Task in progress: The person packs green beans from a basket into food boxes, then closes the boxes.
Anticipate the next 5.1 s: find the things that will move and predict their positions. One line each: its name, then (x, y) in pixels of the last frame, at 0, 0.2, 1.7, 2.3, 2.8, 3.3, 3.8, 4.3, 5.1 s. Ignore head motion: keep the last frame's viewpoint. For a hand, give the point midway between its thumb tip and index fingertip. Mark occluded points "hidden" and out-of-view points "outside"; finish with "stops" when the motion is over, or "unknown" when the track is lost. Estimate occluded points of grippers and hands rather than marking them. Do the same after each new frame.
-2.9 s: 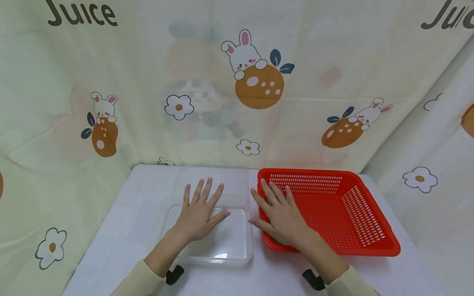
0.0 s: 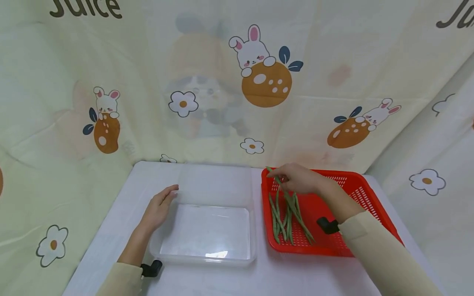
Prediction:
green bean: (285, 193) (268, 187) (196, 207) (188, 226) (184, 231) (177, 231) stops
right hand: (278, 183) (263, 175) (197, 196) (191, 211) (192, 214) (187, 218) (189, 217) (197, 202) (246, 184)

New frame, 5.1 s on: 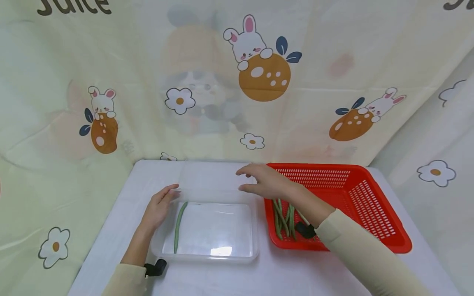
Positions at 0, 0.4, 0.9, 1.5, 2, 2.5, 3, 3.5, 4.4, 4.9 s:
green bean: (301, 214) (301, 214) (301, 214) (301, 214) (301, 214) (301, 214) (303, 215) (301, 207) (280, 196) (264, 198)
right hand: (246, 181) (253, 183) (261, 181) (275, 177) (284, 181) (288, 192) (290, 194) (288, 188) (270, 173) (253, 175)

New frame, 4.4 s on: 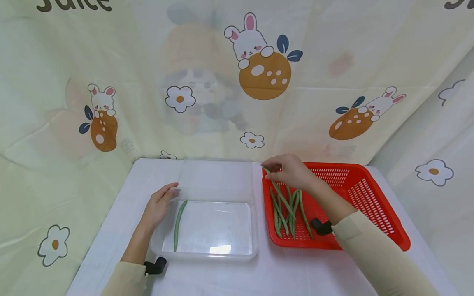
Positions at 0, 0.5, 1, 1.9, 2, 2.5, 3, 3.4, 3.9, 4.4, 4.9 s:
green bean: (281, 195) (264, 196) (242, 196) (214, 206) (213, 207) (205, 209) (191, 223) (192, 225) (185, 226) (177, 224) (178, 223)
right hand: (270, 172) (253, 174) (233, 175) (210, 183) (208, 183) (203, 187) (196, 196) stops

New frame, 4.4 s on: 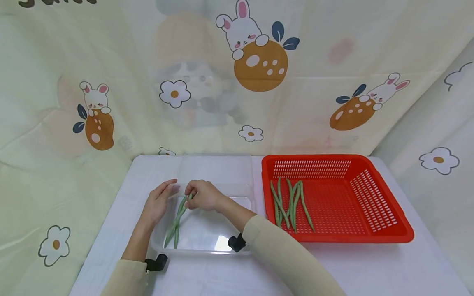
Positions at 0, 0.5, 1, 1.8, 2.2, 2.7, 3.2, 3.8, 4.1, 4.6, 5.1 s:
right hand: (195, 198) (194, 195) (193, 195) (203, 180) (220, 173) (242, 166) (256, 165) (268, 165) (275, 167) (284, 173) (291, 178)

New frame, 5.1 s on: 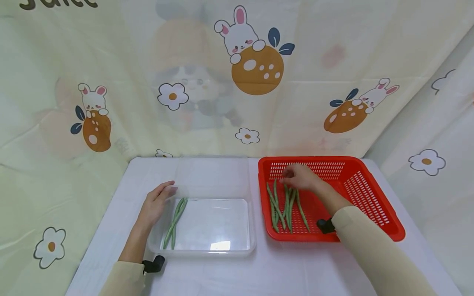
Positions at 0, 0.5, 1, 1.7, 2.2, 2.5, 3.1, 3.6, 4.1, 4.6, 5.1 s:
green bean: (287, 202) (287, 202) (290, 204) (290, 200) (280, 191) (274, 191) (261, 185) (243, 186) (224, 193) (211, 200) (205, 206)
right hand: (287, 179) (287, 183) (287, 187) (286, 176) (277, 164) (270, 165) (255, 161) (240, 162) (220, 168) (209, 176) (202, 183)

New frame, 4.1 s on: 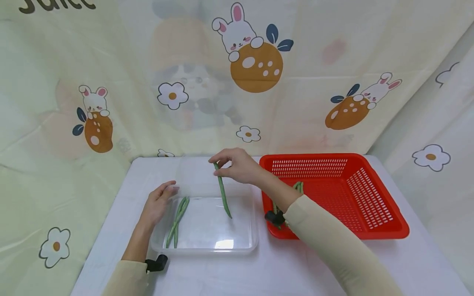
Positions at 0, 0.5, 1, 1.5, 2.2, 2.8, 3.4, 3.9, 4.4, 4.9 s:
green bean: (223, 192) (211, 199) (205, 205) (199, 212) (184, 216) (192, 223) stops
right hand: (221, 167) (209, 175) (203, 182) (198, 189) (193, 192) (196, 204) (198, 203) (192, 197) (202, 180) (220, 169)

